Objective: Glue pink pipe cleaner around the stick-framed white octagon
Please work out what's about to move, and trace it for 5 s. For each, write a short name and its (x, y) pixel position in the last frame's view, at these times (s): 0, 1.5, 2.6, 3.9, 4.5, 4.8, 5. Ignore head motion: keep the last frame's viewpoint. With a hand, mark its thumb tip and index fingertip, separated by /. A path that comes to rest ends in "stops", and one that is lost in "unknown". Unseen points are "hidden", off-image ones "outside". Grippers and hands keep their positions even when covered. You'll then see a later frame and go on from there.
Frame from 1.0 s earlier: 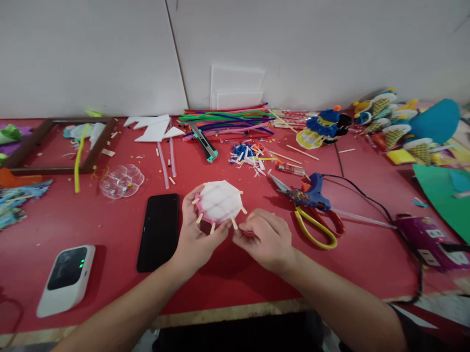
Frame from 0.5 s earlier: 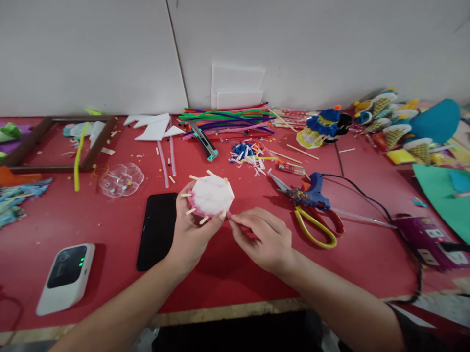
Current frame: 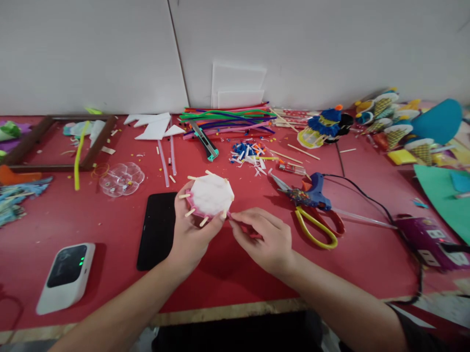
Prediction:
white octagon with wooden sticks: (211, 196) (202, 190) (208, 191) (209, 196) stops
pink pipe cleaner: (242, 227) (242, 225) (250, 238) (233, 223) (234, 223) (235, 224) (237, 226)
blue hot glue gun: (312, 196) (312, 196) hidden (281, 240) stops
left hand: (225, 214)/(197, 185) (217, 208)/(190, 180) (219, 212)/(198, 181) (226, 222)/(192, 183) stops
right hand: (235, 222)/(230, 220) (306, 184)/(294, 174) unknown

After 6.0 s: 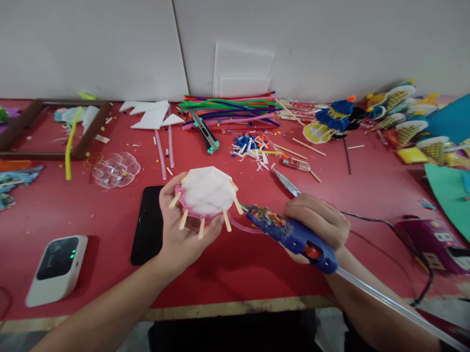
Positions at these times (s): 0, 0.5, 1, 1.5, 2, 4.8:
white octagon with wooden sticks: (208, 192) (208, 192) (204, 187) (199, 183) (202, 184) (208, 190)
pink pipe cleaner: (242, 228) (244, 230) (249, 231) (244, 225) (232, 217) (226, 210)
blue hot glue gun: (294, 239) (296, 237) (306, 185) (316, 197) stops
left hand: (225, 221)/(189, 179) (224, 220)/(191, 178) (220, 213)/(189, 177) (214, 202)/(190, 174) (219, 205)/(188, 174) (225, 205)/(195, 185)
right hand: (289, 236)/(279, 221) (290, 237)/(282, 220) (294, 196)/(291, 184) (334, 187)/(307, 188) (246, 213)/(243, 205) (234, 229)/(225, 224)

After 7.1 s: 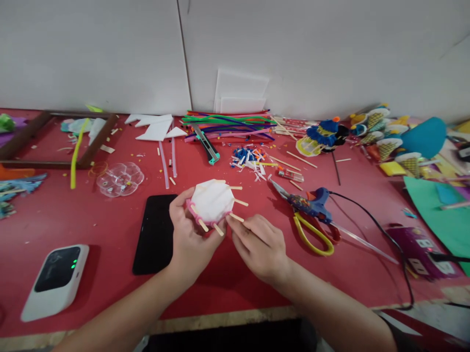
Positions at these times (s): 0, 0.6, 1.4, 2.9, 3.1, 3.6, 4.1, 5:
white octagon with wooden sticks: (212, 200) (214, 200) (218, 199) hidden (217, 204) (217, 201) (219, 202) (222, 202)
pink pipe cleaner: (228, 219) (226, 219) (229, 220) (233, 229) (231, 229) (230, 223) (232, 222) (239, 218)
left hand: (225, 218)/(200, 195) (226, 219)/(199, 194) (226, 215)/(210, 190) unknown
right hand: (236, 229)/(224, 219) (241, 229)/(226, 219) (242, 232)/(230, 225) (243, 239)/(234, 236) (241, 234)/(236, 233) (238, 228)/(232, 228) (241, 223)/(238, 224) (245, 215)/(241, 215)

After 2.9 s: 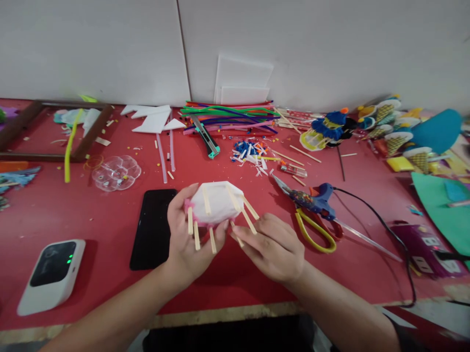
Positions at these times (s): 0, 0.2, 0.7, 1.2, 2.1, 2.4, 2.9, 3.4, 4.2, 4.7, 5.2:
white octagon with wooden sticks: hidden (216, 200) (216, 196) (218, 197) (221, 197) (222, 198) (224, 198) (228, 194) (235, 192) stops
pink pipe cleaner: (233, 226) (231, 225) (229, 219) (231, 218) (238, 214) (238, 216) (238, 218) (239, 218) (236, 220) (236, 222) (239, 224)
right hand: (243, 236)/(233, 233) (241, 230)/(235, 230) (238, 225)/(232, 224) (241, 219)/(238, 221) (245, 211)/(241, 211) (245, 214)/(237, 209) (247, 215)/(236, 210) (249, 215)/(239, 209) (259, 219)/(247, 213) stops

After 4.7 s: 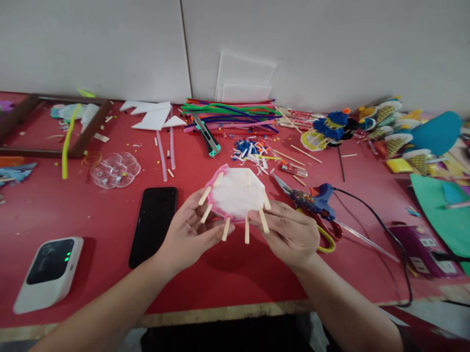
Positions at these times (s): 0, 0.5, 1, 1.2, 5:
white octagon with wooden sticks: (237, 193) (237, 194) (236, 195) (234, 194) (231, 212)
pink pipe cleaner: (237, 221) (240, 223) (242, 223) (244, 220) (212, 227)
blue hot glue gun: (318, 202) (318, 202) (318, 202) (318, 202) (296, 266)
left hand: (233, 225)/(222, 195) (234, 224)/(232, 207) (234, 224)/(235, 216) (237, 228)/(233, 217) (217, 225)/(227, 225)
right hand: (258, 220)/(250, 215) (259, 219)/(251, 215) (259, 215)/(250, 215) (258, 213)/(255, 212) (287, 258)/(288, 257)

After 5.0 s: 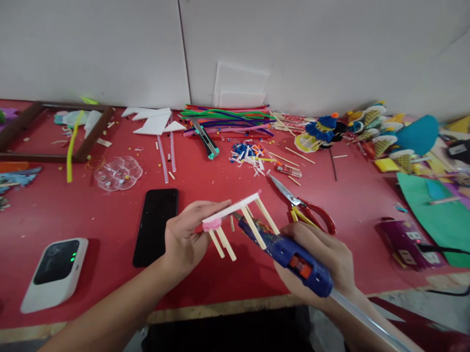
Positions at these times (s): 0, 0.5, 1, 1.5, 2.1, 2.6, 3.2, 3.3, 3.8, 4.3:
white octagon with wooden sticks: (231, 210) (228, 202) (205, 177) (215, 182) (223, 185) (227, 190) (234, 191) (234, 190) (233, 191) (229, 193)
pink pipe cleaner: (213, 224) (210, 216) (239, 200) (247, 207) (243, 209) (243, 213) stops
blue hot glue gun: (292, 257) (285, 257) (310, 222) (328, 199) stops
left hand: (218, 222)/(227, 222) (218, 219)/(225, 216) (215, 199)/(208, 195) (221, 202)/(213, 199) (229, 207)/(224, 199) (237, 219)/(229, 206) (242, 226)/(234, 201) (244, 229)/(235, 202) (246, 234)/(233, 201) (248, 238)/(230, 204)
right hand: (284, 251)/(284, 250) (276, 250)/(278, 244) (324, 231)/(306, 211) (347, 184)/(324, 182) (242, 225)/(237, 225) (244, 220)/(239, 222) (246, 222)/(242, 227) (246, 224)/(242, 227) (249, 227)/(238, 228) (251, 232)/(238, 231)

